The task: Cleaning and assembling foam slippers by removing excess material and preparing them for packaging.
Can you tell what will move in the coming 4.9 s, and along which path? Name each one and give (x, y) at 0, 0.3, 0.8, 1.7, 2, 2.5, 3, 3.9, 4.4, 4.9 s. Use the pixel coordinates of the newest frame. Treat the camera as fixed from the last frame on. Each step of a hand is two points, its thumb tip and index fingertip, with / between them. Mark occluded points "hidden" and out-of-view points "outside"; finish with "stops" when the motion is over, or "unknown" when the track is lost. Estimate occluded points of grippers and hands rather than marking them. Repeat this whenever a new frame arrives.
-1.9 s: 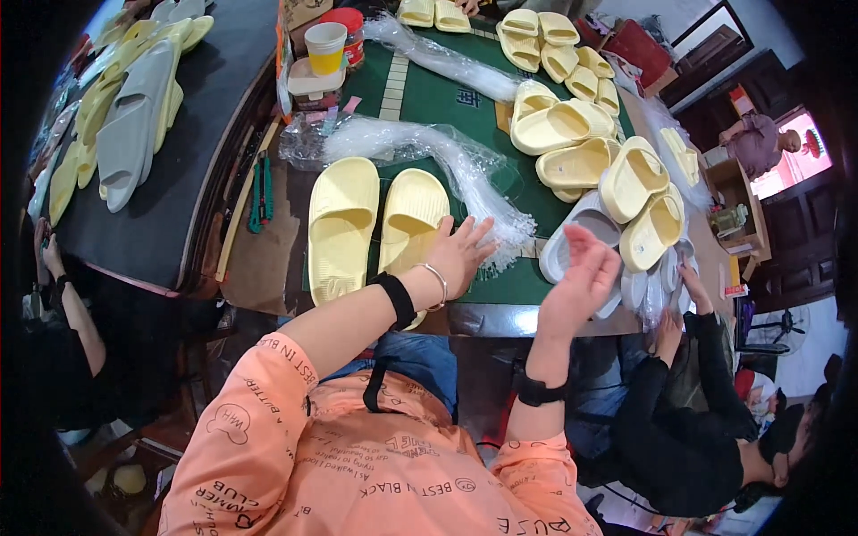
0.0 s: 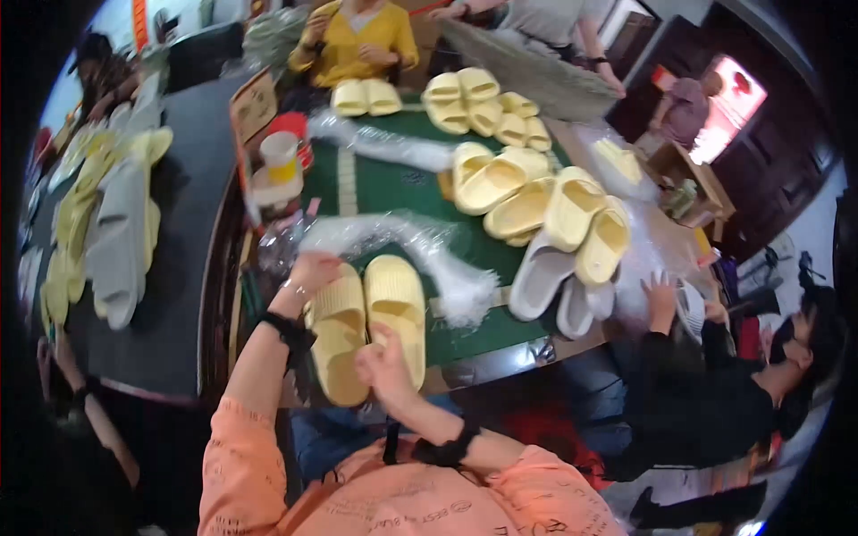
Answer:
thin clear plastic loop tie: hidden (341, 250) (396, 269) (390, 292) (389, 288) (377, 268) (353, 256) (348, 256) (362, 251) (363, 254)
left hand: (343, 269)/(341, 265) (340, 251)/(338, 237) (384, 262)/(392, 259) (387, 271)/(380, 277) (387, 269)/(381, 272) (370, 259)/(369, 260) (325, 241)/(343, 237) (346, 260)/(350, 264) (354, 251)/(361, 249) (349, 249)/(357, 248)
right hand: (365, 347)/(368, 331) (434, 362)/(422, 341) (418, 351)/(408, 348) (388, 307)/(384, 309) (386, 300)/(383, 302) (386, 284)/(389, 276) (364, 255)/(361, 255) (357, 255)/(357, 254) (368, 255)/(367, 259) (373, 256)/(371, 260)

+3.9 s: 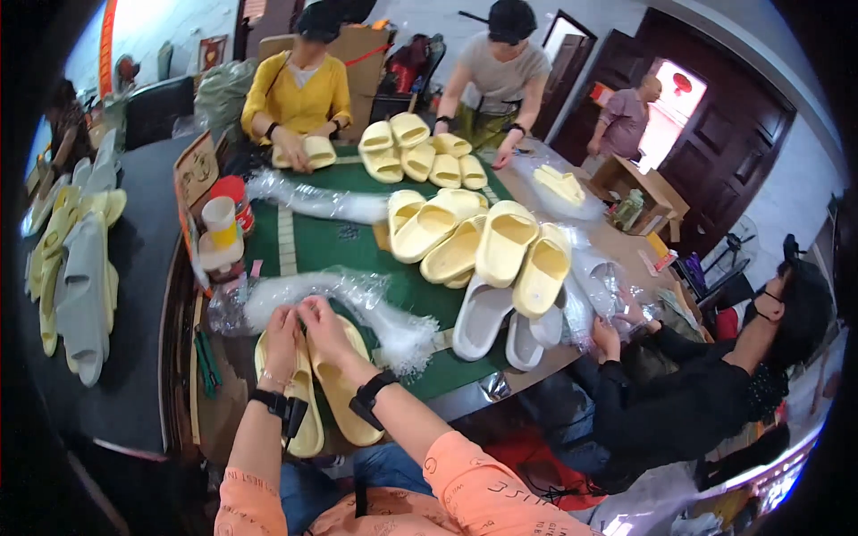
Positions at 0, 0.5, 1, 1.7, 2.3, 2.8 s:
left hand: (294, 312)/(299, 315) (300, 303)/(307, 301) stops

